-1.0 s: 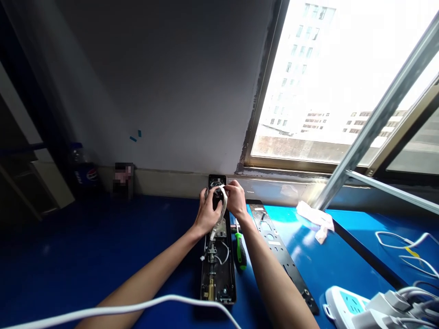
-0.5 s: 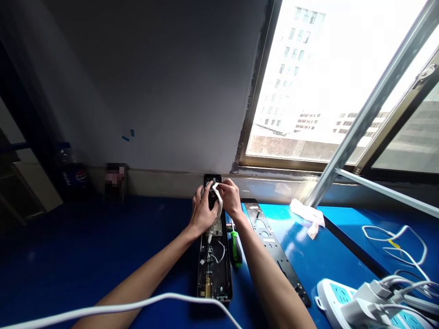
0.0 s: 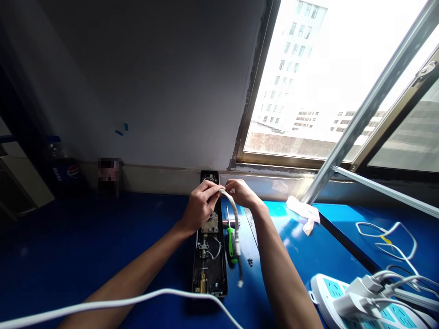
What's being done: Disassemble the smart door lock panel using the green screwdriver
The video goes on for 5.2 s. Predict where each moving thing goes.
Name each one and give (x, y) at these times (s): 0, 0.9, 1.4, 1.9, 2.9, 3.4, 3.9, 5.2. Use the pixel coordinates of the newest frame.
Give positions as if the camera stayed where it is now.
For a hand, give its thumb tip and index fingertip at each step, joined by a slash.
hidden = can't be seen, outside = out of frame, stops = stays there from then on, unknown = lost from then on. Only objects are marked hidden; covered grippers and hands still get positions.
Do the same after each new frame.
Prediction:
white sleeved cable with connectors: (237, 220) (255, 227) (265, 243) (265, 243) (265, 238) stops
left hand: (221, 191)/(226, 189) (230, 199)/(231, 186) (239, 215)/(240, 216) (238, 216)/(240, 217) (217, 208)/(217, 211) (207, 210)/(206, 214) (212, 203)/(209, 207) (238, 231)/(237, 233)
right hand: (223, 193)/(223, 198) (237, 210)/(246, 213) (245, 218)/(247, 218) (248, 221)/(250, 220) (234, 213)/(232, 209) (214, 219)/(211, 213) (219, 215)/(218, 209) unknown

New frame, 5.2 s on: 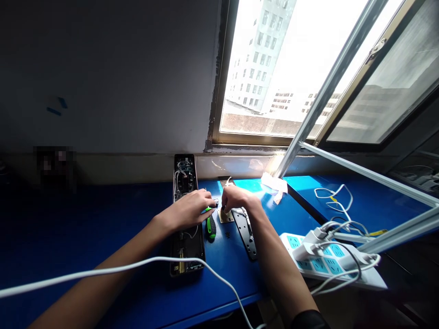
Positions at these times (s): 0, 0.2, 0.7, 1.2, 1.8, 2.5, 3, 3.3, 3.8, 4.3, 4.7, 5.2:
left hand: (214, 210)/(214, 212) (214, 211)/(214, 213) (196, 197)/(198, 198) (178, 195)/(181, 197) (174, 194)/(182, 195) (176, 197)/(184, 199) (182, 198)/(187, 200) (199, 202)/(200, 204) (210, 213)/(210, 215) (212, 215)/(211, 216) (197, 200)/(201, 198) (176, 209)/(183, 204)

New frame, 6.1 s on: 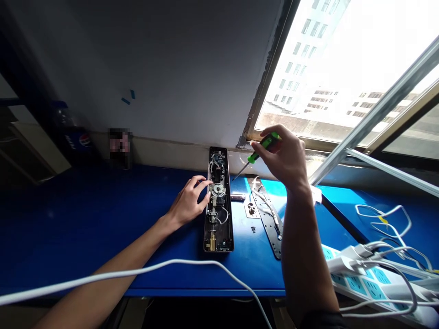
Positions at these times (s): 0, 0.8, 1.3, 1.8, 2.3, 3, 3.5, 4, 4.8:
green and black screwdriver: (258, 153) (224, 166) stops
left hand: (209, 193)/(213, 183) (207, 196)/(213, 192) (208, 197)/(213, 195) (208, 196)/(213, 197) (209, 197)/(213, 193) stops
right hand: (251, 147)/(258, 139) (217, 162)/(216, 153) (214, 161)/(222, 156) (206, 158)/(231, 155) (212, 167)/(216, 161) (215, 164)/(214, 159) (218, 169)/(208, 157) (216, 169)/(213, 158) (217, 166)/(216, 159)

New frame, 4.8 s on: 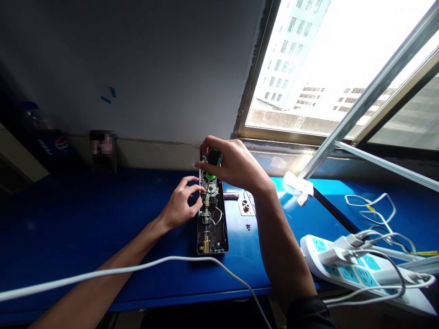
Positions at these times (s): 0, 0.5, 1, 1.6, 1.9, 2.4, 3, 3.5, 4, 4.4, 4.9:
green and black screwdriver: (213, 167) (214, 165) (257, 176) (273, 184) (258, 175) (213, 170) (208, 174) stops
left hand: (201, 198)/(205, 193) (204, 200)/(206, 194) (229, 205)/(232, 206) (240, 222)/(243, 226) (217, 201)/(224, 199) (199, 202)/(206, 195) stops
right hand: (206, 165)/(204, 158) (214, 162)/(205, 154) (252, 176)/(250, 171) (268, 181)/(270, 178) (254, 173)/(253, 168) (212, 167)/(205, 162) (183, 173)/(204, 172) (203, 170)/(200, 172) (201, 174)/(192, 164) (198, 172)/(195, 166) (201, 170)/(191, 165)

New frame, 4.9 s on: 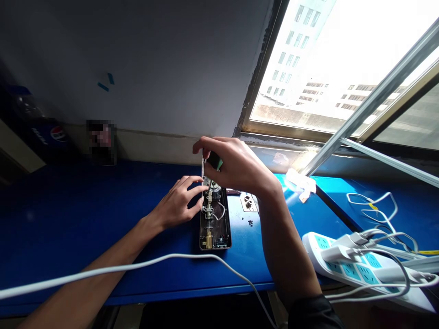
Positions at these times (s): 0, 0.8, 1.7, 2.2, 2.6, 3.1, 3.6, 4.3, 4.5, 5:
green and black screwdriver: (213, 167) (212, 167) (215, 164) (247, 163) (274, 175) (278, 175) (281, 177) (262, 165) (245, 163) (235, 167)
left hand: (202, 198)/(209, 191) (202, 198)/(209, 191) (203, 198)/(209, 191) (214, 199)/(219, 198) (241, 211)/(239, 219) (242, 213)/(241, 220) (246, 216)/(246, 219) (215, 193)/(221, 185) (211, 197)/(216, 186) (215, 203)/(221, 191)
right hand: (207, 164)/(196, 157) (205, 165)/(200, 158) (213, 162)/(202, 153) (246, 157)/(238, 148) (270, 172)/(263, 162) (275, 171)/(267, 161) (277, 174)/(270, 165) (258, 163)/(254, 156) (243, 162)/(238, 156) (228, 162)/(230, 162)

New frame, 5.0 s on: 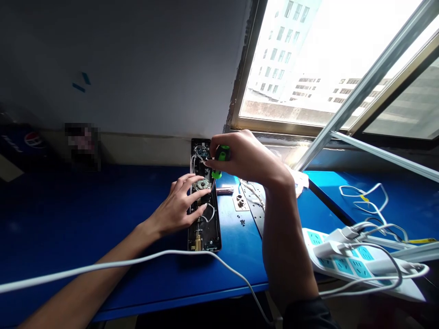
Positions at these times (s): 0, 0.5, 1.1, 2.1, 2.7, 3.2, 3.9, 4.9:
green and black screwdriver: (219, 167) (222, 167) (220, 167) (221, 167) (222, 166) (228, 162) (234, 160) (267, 177)
left hand: (204, 205)/(210, 192) (204, 201)/(208, 189) (205, 200)/(208, 190) (205, 201)/(208, 190) (205, 201)/(208, 189) (206, 200)/(208, 199) (206, 200)/(208, 199) (234, 211)/(233, 216)
right hand: (211, 162)/(213, 162) (215, 171)/(206, 162) (211, 165)/(201, 156) (214, 165)/(201, 155) (216, 161)/(208, 158) (230, 158)/(214, 146) (233, 156)/(220, 145) (262, 176)/(259, 170)

